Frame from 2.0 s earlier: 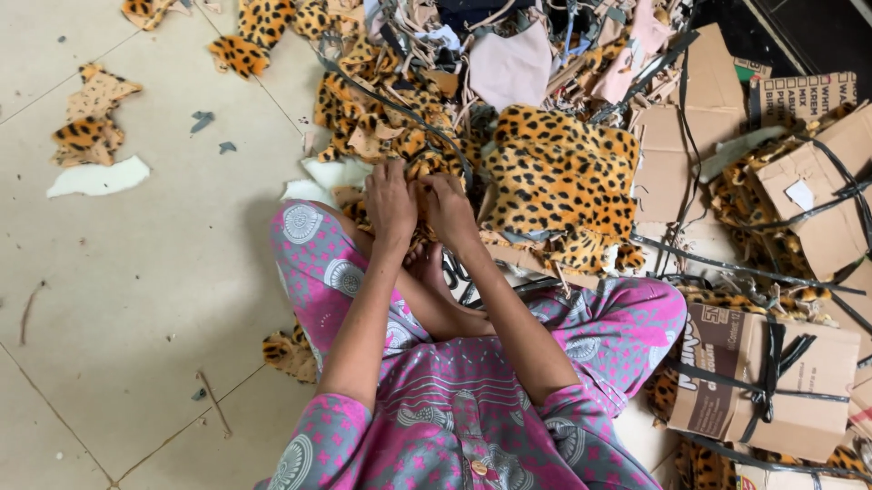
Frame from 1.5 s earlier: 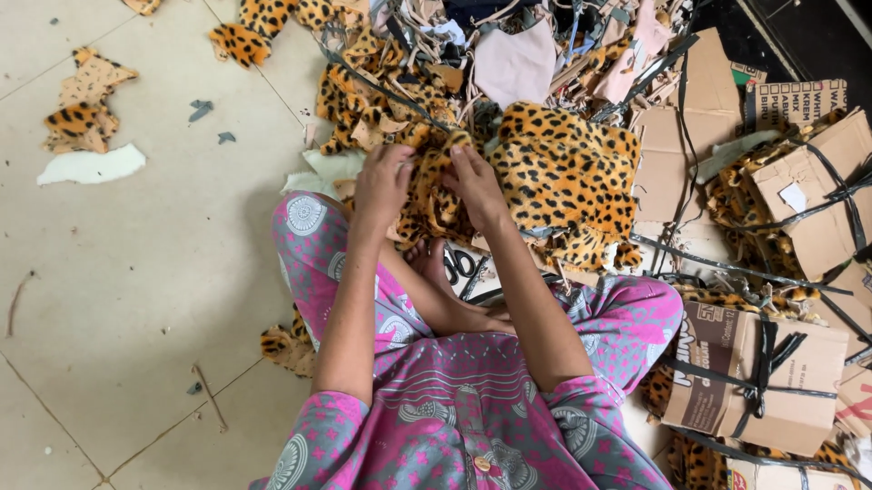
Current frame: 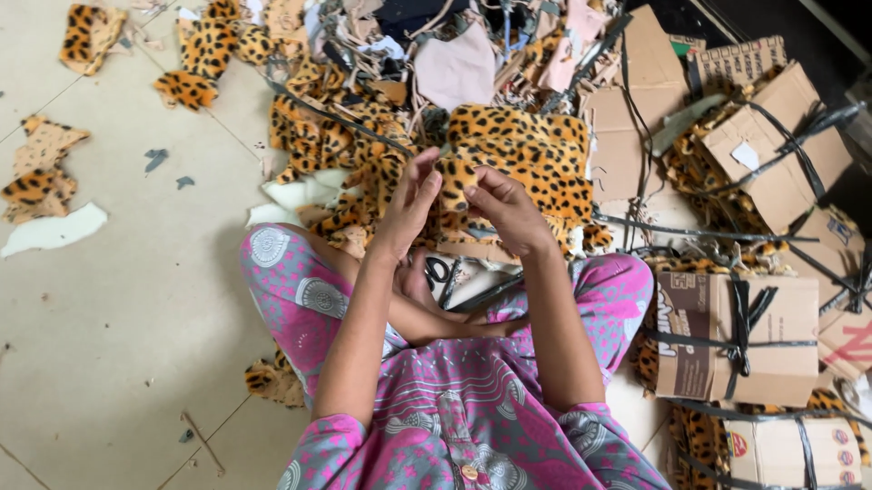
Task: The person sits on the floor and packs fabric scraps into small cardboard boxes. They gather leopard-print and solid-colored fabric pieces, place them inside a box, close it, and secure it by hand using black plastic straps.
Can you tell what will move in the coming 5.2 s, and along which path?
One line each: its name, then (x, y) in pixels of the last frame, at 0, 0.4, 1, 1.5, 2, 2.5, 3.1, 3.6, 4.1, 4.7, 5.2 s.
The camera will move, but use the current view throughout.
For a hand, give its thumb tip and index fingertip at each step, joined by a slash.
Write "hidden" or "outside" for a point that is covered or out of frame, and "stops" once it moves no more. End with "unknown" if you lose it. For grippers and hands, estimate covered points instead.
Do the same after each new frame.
small leopard-print fabric scrap: (456, 180) (517, 219) (497, 224) (487, 226) (482, 227) hidden hidden hidden hidden hidden hidden
plain brown cardboard sheet: (625, 144) (625, 144) (625, 144) (625, 144) (625, 144) (625, 144) (625, 144) (625, 144) (625, 144) (622, 133) (673, 90)
left hand: (436, 172)/(435, 146) (498, 235)/(489, 232) (455, 238)/(456, 220) (459, 233)/(459, 213) (462, 221)/(452, 197) (526, 217)/(508, 168) (513, 178)/(503, 146) (552, 163)/(534, 132) (636, 120)/(606, 139) (618, 128)/(587, 148) (681, 123)/(664, 78)
right hand: (468, 190)/(464, 188) (541, 230)/(536, 220) (523, 243)/(538, 237) (498, 234)/(499, 225) (500, 221)/(492, 220) (517, 179)/(542, 146) (499, 162)/(517, 133) (587, 136)/(589, 121) (594, 166)/(592, 193) (596, 169)/(593, 186) (642, 158)/(637, 165)

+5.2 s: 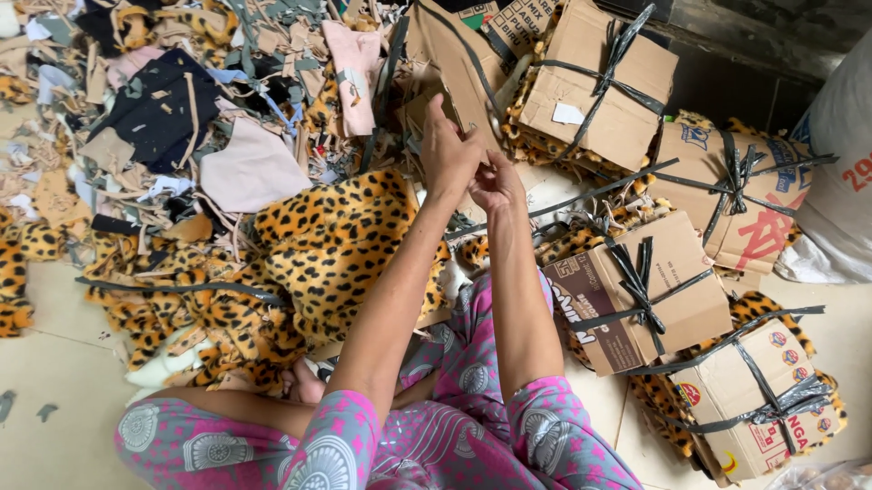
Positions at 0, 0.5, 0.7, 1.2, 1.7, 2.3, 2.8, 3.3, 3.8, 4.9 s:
plain brown cardboard sheet: (459, 98) (395, 166) (427, 132) (363, 236) (352, 268) (347, 263) (356, 266) stops
black plastic strap: (383, 93) (383, 93) (383, 93) (383, 93) (383, 93) (383, 93) (383, 93) (383, 93) (383, 93) (384, 342)
black plastic strap: (198, 287) (198, 287) (198, 287) (198, 287) (198, 287) (198, 287) (198, 287) (198, 287) (245, 276) (235, 270)
left hand: (474, 136)/(439, 98) (375, 220)/(369, 188) (439, 181)/(413, 144) (317, 272)/(299, 239) (287, 256)/(270, 246) (324, 252)/(295, 226) (333, 248)/(314, 219) (322, 258)/(305, 230) (269, 273)/(256, 276) (402, 360)/(380, 348)
right hand: (487, 152)/(488, 160) (468, 165)/(469, 165) (464, 175)/(461, 182) (426, 168)/(429, 165) (403, 219)/(419, 183) (331, 251)/(327, 212) (335, 246)/(331, 211) stops

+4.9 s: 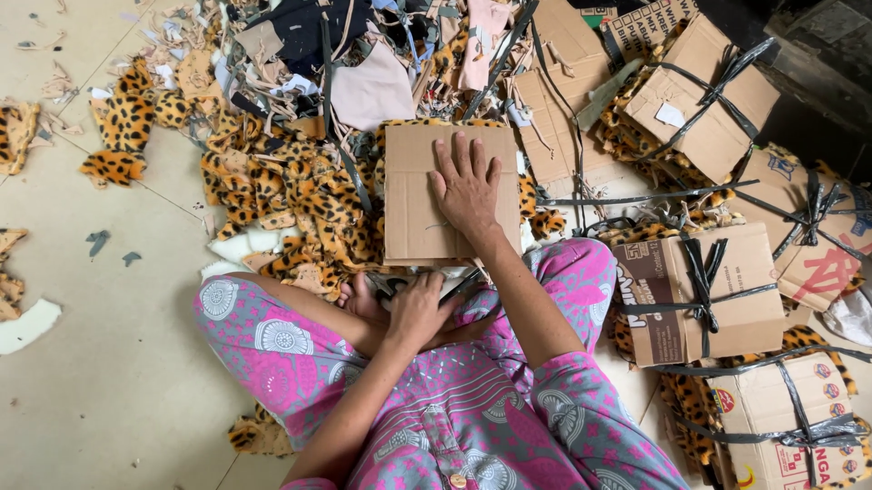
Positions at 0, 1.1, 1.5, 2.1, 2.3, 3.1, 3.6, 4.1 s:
black plastic strap: (436, 289) (467, 158) (467, 171) (448, 158) (456, 148) (470, 176) (466, 175) (474, 176)
left hand: (459, 300)/(441, 285) (462, 165)/(468, 174) (470, 161)/(474, 172) (446, 167)/(453, 181) (449, 164)/(456, 178) (461, 183)/(480, 158) (463, 175)/(476, 149) (460, 189)/(461, 139)
right hand: (432, 172)/(437, 142) (470, 142)/(454, 144) (462, 112)/(455, 100) (476, 117)/(473, 97) (475, 139)/(473, 108) (484, 174)/(476, 160) (463, 187)/(472, 169) (475, 181)/(470, 181)

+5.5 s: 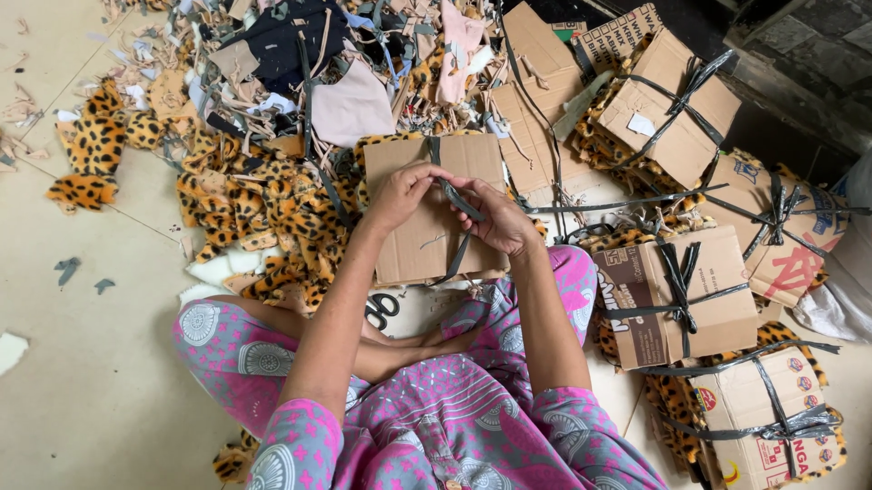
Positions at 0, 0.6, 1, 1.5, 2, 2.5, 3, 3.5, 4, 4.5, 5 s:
left hand: (431, 178)/(452, 178) (437, 183)/(451, 182) (401, 163)/(411, 145) (391, 151)/(395, 149) (402, 160)/(395, 153) (426, 165)/(415, 148) (437, 188)/(389, 155) (431, 191)/(428, 184) (436, 198)/(435, 191) (430, 193)/(417, 183) (435, 197)/(435, 195)
right hand: (475, 182)/(453, 181) (444, 199)/(443, 189) (462, 211)/(470, 211) (468, 259)/(471, 257) (440, 245)/(444, 246) (434, 197)/(436, 197) (447, 188)/(447, 182) (450, 195)/(465, 167) (452, 182)/(436, 179) (440, 191)/(437, 189) (446, 195)/(441, 197)

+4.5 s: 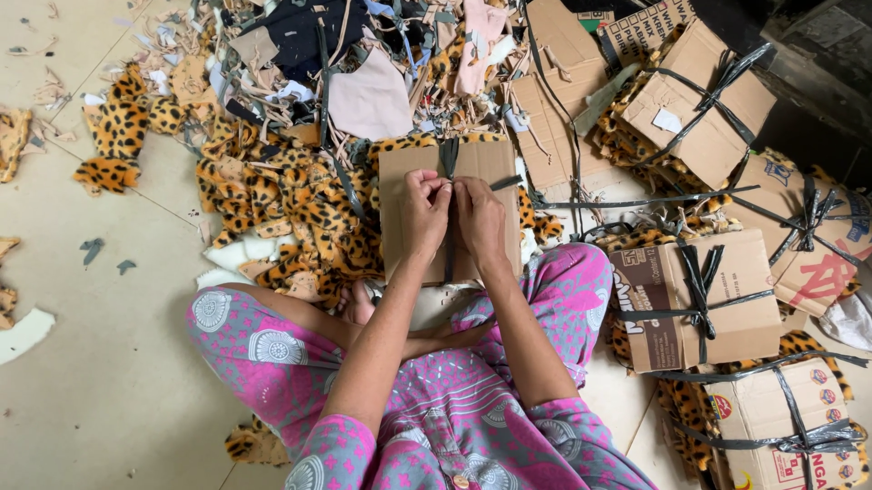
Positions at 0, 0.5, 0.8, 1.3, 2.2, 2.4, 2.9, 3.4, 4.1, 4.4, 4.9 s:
black plastic strap: (345, 182) (345, 182) (345, 182) (345, 182) (346, 182) (347, 182) (473, 172) (450, 173) (455, 179) (448, 191) (456, 188)
left hand: (447, 186)/(434, 175) (452, 191)/(452, 188) (457, 196)/(452, 196) (455, 205)/(453, 207) (366, 197)/(360, 189) (365, 191)/(362, 184) (441, 194)/(449, 182) (449, 202)/(460, 192) (443, 197)/(447, 188) (432, 188)/(438, 189) (441, 189)/(434, 182)
right hand: (457, 184)/(454, 182) (463, 189)/(458, 190) (460, 190)/(454, 193) (459, 171)/(456, 167) (549, 194)/(565, 188) (549, 181)/(555, 170) (506, 181)/(503, 180) (451, 178)/(460, 170) (460, 181)/(470, 158) (470, 195)/(468, 190) (472, 191)/(471, 183)

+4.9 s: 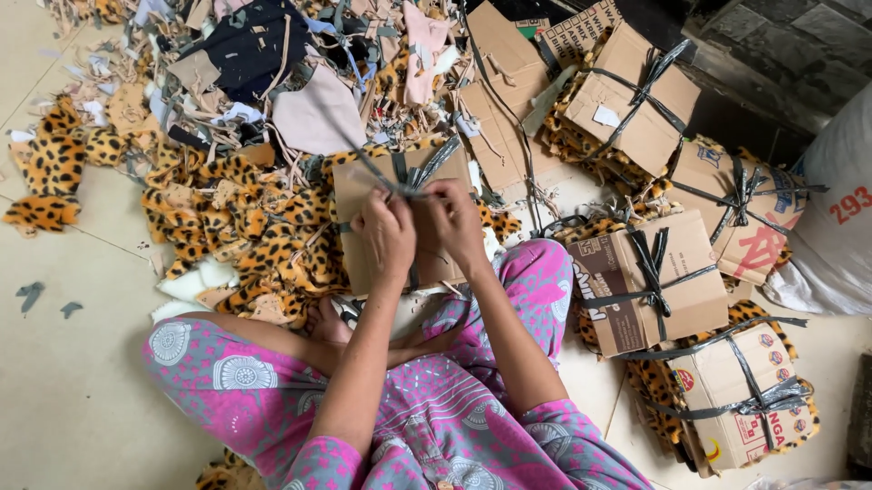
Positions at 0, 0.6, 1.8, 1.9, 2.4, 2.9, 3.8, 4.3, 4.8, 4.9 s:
black plastic strap: (409, 196) (400, 208) (401, 206) (401, 205) (402, 209) (403, 219) (415, 209) stops
left hand: (396, 199)/(389, 193) (422, 198)/(413, 206) (411, 220)/(402, 210) (419, 222)/(404, 211) (418, 227)/(407, 237) (426, 249)/(421, 254) (407, 190)/(405, 204) (409, 184)/(405, 191) stops
right hand: (426, 199)/(424, 191) (419, 201)/(420, 197) (411, 198)/(414, 206) (413, 198)/(413, 204) (410, 197)/(408, 194) (388, 191)/(397, 192) (432, 215)/(436, 216) (425, 248)/(427, 249) (447, 219)/(442, 224) (443, 190)/(439, 197)

